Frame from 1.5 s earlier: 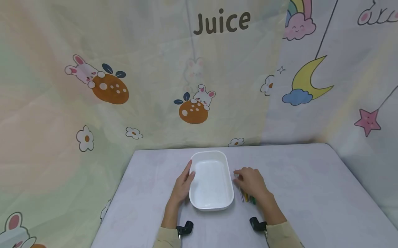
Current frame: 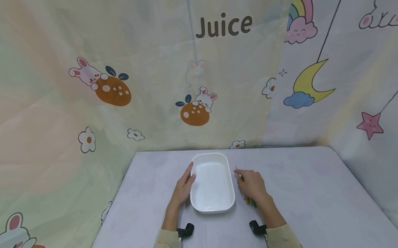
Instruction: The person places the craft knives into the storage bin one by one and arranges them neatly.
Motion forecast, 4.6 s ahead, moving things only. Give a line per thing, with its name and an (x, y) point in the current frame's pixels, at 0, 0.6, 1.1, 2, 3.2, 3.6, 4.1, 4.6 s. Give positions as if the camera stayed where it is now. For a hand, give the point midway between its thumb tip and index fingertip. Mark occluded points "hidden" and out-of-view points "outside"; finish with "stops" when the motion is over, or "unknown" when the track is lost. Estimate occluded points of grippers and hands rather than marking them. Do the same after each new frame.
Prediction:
silver craft knife: (241, 184) (241, 175) (237, 168) (225, 169) (215, 173) (212, 175) (208, 176) (205, 178)
right hand: (238, 176) (239, 167) (235, 161) (224, 163) (213, 167) (208, 168) (205, 169) (201, 171)

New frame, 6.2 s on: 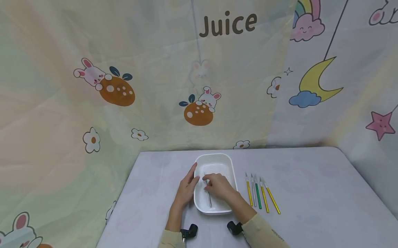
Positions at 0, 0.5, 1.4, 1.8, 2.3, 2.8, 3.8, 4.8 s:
right hand: (205, 185) (204, 186) (204, 187) (204, 187) (205, 187) (206, 183) (213, 176) (224, 168)

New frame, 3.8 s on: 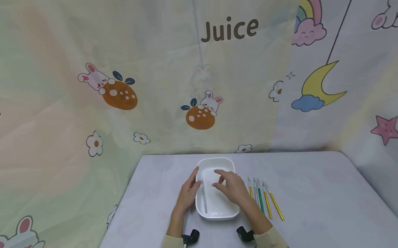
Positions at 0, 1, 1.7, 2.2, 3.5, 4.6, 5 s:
right hand: (215, 179) (226, 172) (237, 168) (244, 166) (248, 175) (247, 179) (247, 180)

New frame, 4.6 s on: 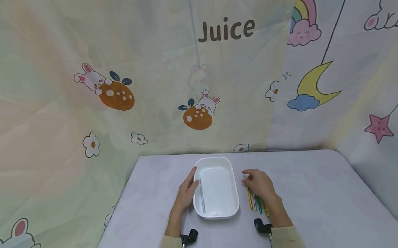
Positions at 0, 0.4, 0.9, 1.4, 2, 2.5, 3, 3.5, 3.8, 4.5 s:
gold craft knife: (249, 194) (249, 194) (245, 194) (245, 195) (245, 194) (246, 194) (247, 192) (246, 185) (244, 182) (239, 178)
right hand: (245, 178) (245, 180) (242, 184) (242, 185) (243, 185) (243, 185) (243, 181) (244, 170) (243, 167) (238, 165)

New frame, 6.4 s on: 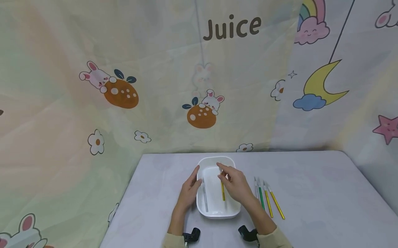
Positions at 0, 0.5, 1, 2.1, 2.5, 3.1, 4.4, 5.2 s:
gold craft knife: (222, 184) (218, 186) (216, 188) (212, 195) stops
right hand: (219, 172) (214, 174) (212, 176) (208, 184) (207, 188) stops

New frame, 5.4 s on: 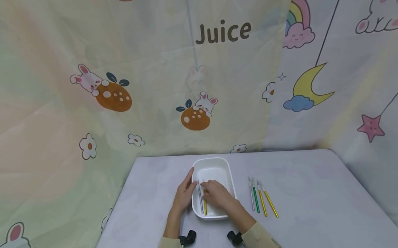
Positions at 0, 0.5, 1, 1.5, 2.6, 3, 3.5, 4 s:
right hand: (202, 192) (202, 186) (204, 180) (206, 179) (231, 169) (240, 167) (245, 168) (247, 172)

